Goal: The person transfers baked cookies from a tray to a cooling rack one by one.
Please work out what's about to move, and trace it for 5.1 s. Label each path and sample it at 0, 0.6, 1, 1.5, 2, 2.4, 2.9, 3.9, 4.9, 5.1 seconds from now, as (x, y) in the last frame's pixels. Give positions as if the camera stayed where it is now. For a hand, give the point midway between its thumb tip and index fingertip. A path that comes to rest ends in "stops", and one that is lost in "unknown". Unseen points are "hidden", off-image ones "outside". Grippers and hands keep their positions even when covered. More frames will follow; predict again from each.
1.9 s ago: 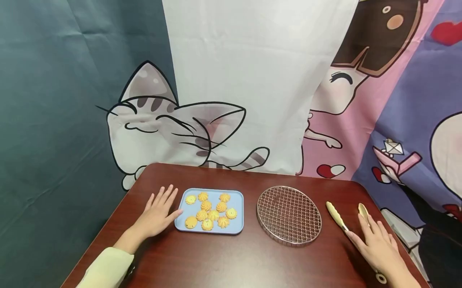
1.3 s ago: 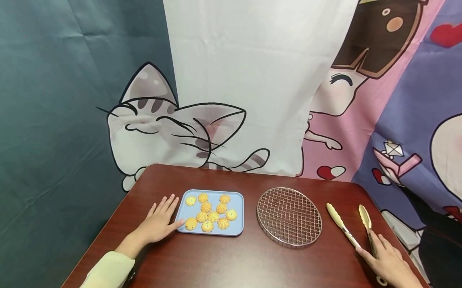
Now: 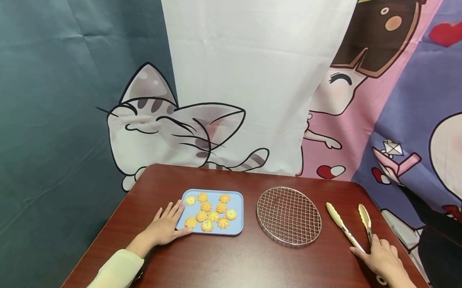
metal tongs with yellow tips: (359, 236) (360, 236) (360, 236) (359, 234) (363, 230) (359, 225) (344, 223) (307, 221) (286, 223) (281, 223)
right hand: (364, 246) (365, 246) (365, 246) (366, 243) (368, 239) (364, 229) (349, 227) (314, 225) (292, 226) (288, 227)

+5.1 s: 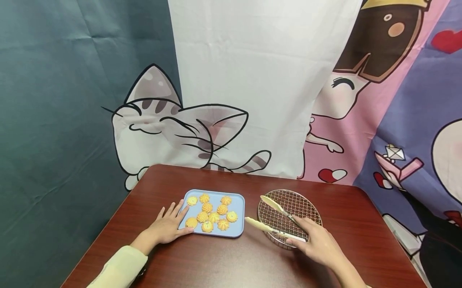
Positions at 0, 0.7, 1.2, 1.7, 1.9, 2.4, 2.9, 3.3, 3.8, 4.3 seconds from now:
metal tongs with yellow tips: (282, 225) (273, 224) (268, 222) (265, 218) (264, 218) (262, 215) (261, 214) (261, 214) (269, 213) (282, 215)
pale yellow cookie with green specks: (232, 216) (232, 216) (232, 216) (232, 216) (232, 216) (232, 216) (232, 215) (232, 214) (239, 209) (251, 208)
right hand: (288, 229) (276, 227) (270, 224) (268, 221) (267, 219) (265, 217) (264, 217) (265, 215) (274, 216) (288, 218)

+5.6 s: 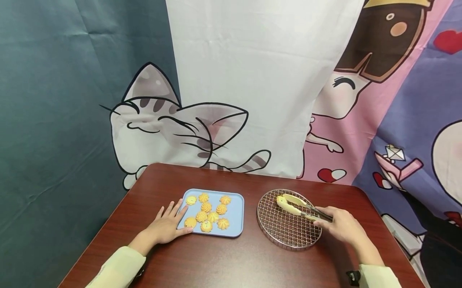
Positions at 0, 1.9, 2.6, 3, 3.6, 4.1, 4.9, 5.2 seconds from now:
metal tongs with yellow tips: (309, 213) (319, 213) (300, 216) (289, 217) (274, 223) (264, 226) (254, 227) (253, 227)
pale yellow cookie with green specks: (282, 200) (292, 198) stops
right hand: (315, 218) (323, 218) (305, 219) (295, 221) (279, 228) (268, 229) (258, 230) (256, 230)

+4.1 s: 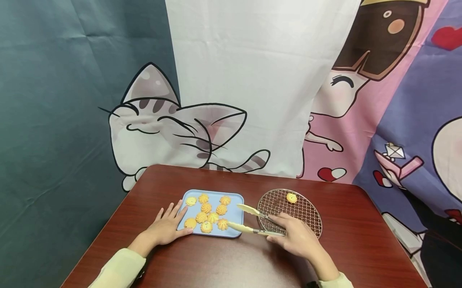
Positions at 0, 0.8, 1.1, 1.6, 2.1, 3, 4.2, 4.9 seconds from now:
metal tongs with yellow tips: (263, 226) (254, 227) (253, 227) (251, 226) (251, 226) (252, 226) stops
right hand: (267, 229) (258, 230) stops

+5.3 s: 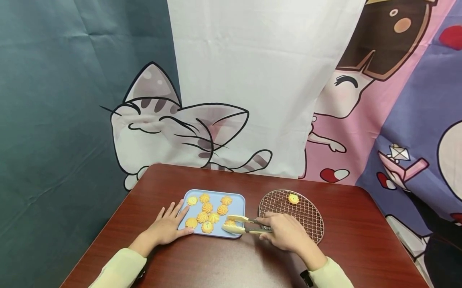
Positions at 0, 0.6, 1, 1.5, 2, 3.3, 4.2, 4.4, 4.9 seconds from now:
metal tongs with yellow tips: (255, 227) (259, 225) (267, 222) (279, 223) (292, 222) (319, 222) (328, 220) stops
golden ridged cookie: (230, 223) (232, 218) (239, 215) (250, 212) (263, 209) (292, 207) (303, 206) stops
right hand: (257, 230) (261, 228) (271, 227) (283, 228) (296, 228) (326, 228) (333, 228) stops

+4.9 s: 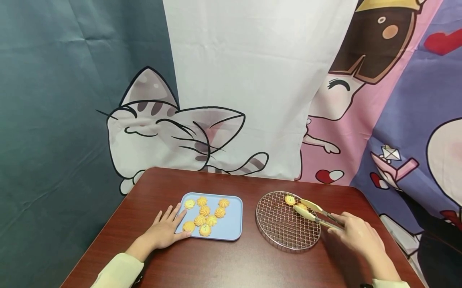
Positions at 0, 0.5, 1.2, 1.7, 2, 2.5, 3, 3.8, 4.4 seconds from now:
metal tongs with yellow tips: (326, 218) (325, 218) (324, 218) (311, 219) (301, 218) (287, 213) (275, 212) (261, 209) (253, 207)
right hand: (329, 225) (328, 223) (328, 225) (315, 222) (305, 220) (291, 216) (280, 214) (264, 212) (256, 209)

